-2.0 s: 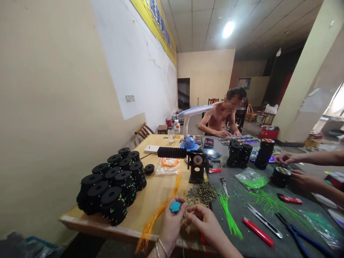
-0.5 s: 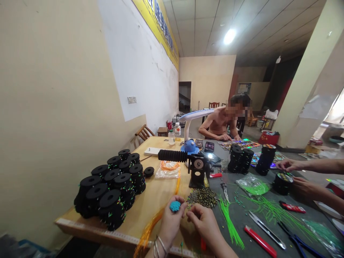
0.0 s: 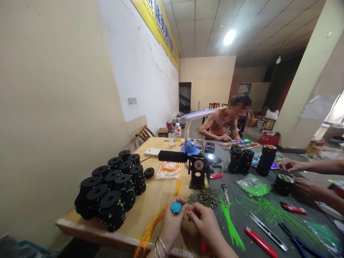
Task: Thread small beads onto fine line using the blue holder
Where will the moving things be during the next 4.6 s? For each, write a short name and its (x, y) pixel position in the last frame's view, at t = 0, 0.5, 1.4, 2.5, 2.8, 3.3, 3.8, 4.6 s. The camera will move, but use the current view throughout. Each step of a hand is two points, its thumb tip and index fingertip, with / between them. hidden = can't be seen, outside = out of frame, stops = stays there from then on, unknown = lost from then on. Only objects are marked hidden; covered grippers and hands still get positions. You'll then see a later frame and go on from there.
blue flower-shaped holder: (176, 208) (177, 209) (178, 211) (184, 217) (188, 223) (193, 223) (192, 228) (192, 228)
fine line with green beads: (188, 209) (188, 209) (190, 210) (195, 205) (197, 208) (200, 210) (203, 221) (203, 222)
left hand: (187, 205)/(184, 205) (189, 205)/(185, 206) (191, 207)/(187, 208) (195, 213)/(193, 214) (194, 221)/(196, 222) (201, 217)/(201, 214) (203, 223)/(202, 227) (203, 223)/(202, 227)
right hand: (189, 212)/(189, 219) (188, 214)/(187, 218) (190, 216)/(190, 220) (196, 200)/(194, 199) (198, 194)/(199, 200) (202, 208)/(199, 208) (207, 224)/(206, 207) (207, 223)/(204, 208)

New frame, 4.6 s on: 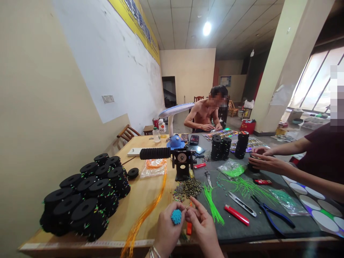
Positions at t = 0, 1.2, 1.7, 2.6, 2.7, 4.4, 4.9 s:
silver thread snips: (243, 204) (243, 204) (243, 204) (231, 194) (232, 196) (243, 203) (243, 203)

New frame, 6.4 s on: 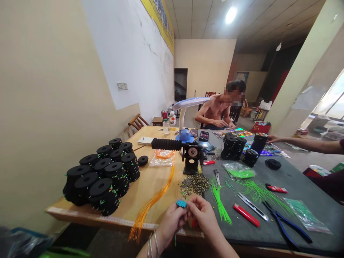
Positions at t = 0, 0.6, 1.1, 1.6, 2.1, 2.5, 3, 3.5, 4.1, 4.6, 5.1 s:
blue flower-shaped holder: (182, 204) (180, 202) (180, 202) (180, 202) (180, 203) (180, 204) (179, 206) (172, 191) (166, 178) (176, 199) (173, 196)
fine line with green beads: (188, 204) (187, 205) (186, 209) (187, 209) (187, 209) (187, 209) (191, 206) (180, 201) (182, 191) (187, 202) (184, 202)
left hand: (188, 209)/(185, 212) (189, 205)/(182, 211) (188, 204)/(182, 209) (188, 205)/(182, 210) (188, 204)/(181, 209) (190, 206)/(183, 211) (192, 206)/(188, 207) (180, 187)/(182, 190) (177, 176)/(177, 180) (188, 200)/(185, 199) (185, 193)/(181, 197)
right hand: (187, 201)/(190, 206) (188, 203)/(190, 209) (186, 208)/(189, 216) (186, 207)/(189, 216) (186, 207)/(189, 216) (188, 206)/(190, 213) (193, 202)/(194, 212) (180, 206)/(186, 213) (187, 200)/(189, 208) (187, 202)/(186, 210) (186, 203)/(185, 211)

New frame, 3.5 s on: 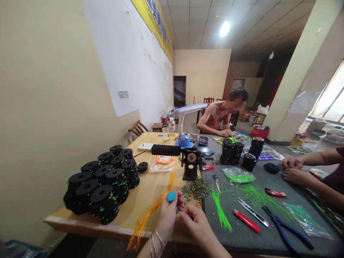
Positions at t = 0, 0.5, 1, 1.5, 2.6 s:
blue flower-shaped holder: (171, 196) (165, 184) (175, 205) (173, 202) (167, 185)
fine line with green beads: (179, 207) (181, 197) (187, 208) (183, 208) (179, 195)
left hand: (179, 192)/(181, 196) (176, 181)/(176, 185) (187, 205)/(184, 205) (184, 198)/(180, 203) (178, 180)/(173, 186)
right hand: (179, 212)/(186, 219) (186, 206)/(188, 214) (186, 207)/(185, 216) (185, 209)/(185, 217) (184, 198)/(182, 205)

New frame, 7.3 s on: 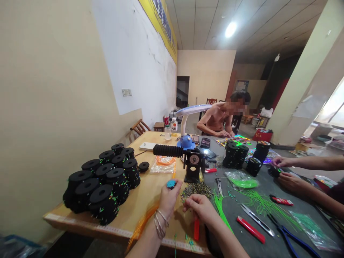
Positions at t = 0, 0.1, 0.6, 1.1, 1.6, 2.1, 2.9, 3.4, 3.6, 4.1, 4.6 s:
blue flower-shaped holder: (171, 184) (172, 184) (171, 181) (173, 185) (176, 194) (165, 206) (179, 224) (190, 223) stops
fine line with green beads: (183, 198) (183, 197) (183, 197) (184, 196) (187, 197) (187, 208) (198, 220) (203, 221) stops
left hand: (184, 180)/(179, 185) (185, 180)/(180, 184) (184, 177)/(179, 182) (186, 181)/(181, 187) (188, 192)/(185, 195) (179, 205)/(175, 208) (192, 224)/(191, 223) (200, 226)/(200, 223) (200, 225)/(200, 225) (200, 224)/(199, 225) (198, 222)/(198, 223)
right hand: (185, 199)/(186, 208) (185, 198)/(186, 208) (185, 199)/(186, 209) (187, 197)/(184, 204) (186, 196)/(187, 200) (197, 211)/(200, 218) (207, 211)/(207, 216) (208, 212)/(208, 216) (208, 212)/(208, 217) stops

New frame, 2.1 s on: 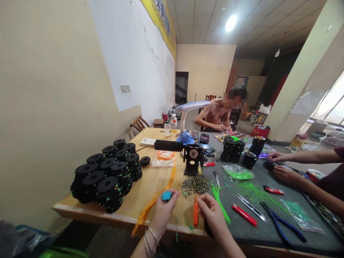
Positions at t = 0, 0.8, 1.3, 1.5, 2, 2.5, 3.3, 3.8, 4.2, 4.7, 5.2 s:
blue flower-shaped holder: (167, 196) (180, 211) (189, 210) (189, 211) (190, 210) (190, 209) (189, 208) (190, 208) (189, 206) (177, 198) (171, 194)
fine line with green beads: (187, 197) (197, 208) (201, 208) (202, 208) (202, 208) (202, 207) (201, 206) (202, 207) (201, 206) (194, 200) (191, 200)
left hand: (179, 194)/(176, 197) (192, 210)/(191, 210) (199, 213)/(199, 210) (199, 212)/(199, 212) (198, 211)/(198, 212) (197, 210)/(197, 210) (196, 208)/(197, 208) (196, 209)/(198, 207) (195, 206)/(196, 206) (188, 193)/(186, 195) (183, 189)/(182, 192)
right hand: (196, 199)/(199, 205) (205, 200)/(205, 204) (206, 200)/(206, 204) (206, 200)/(207, 205) (207, 200)/(208, 206) (208, 200)/(208, 206) (209, 199)/(209, 205) (210, 199)/(211, 204) (208, 200)/(208, 204) (202, 205)/(202, 210) (202, 206)/(202, 211)

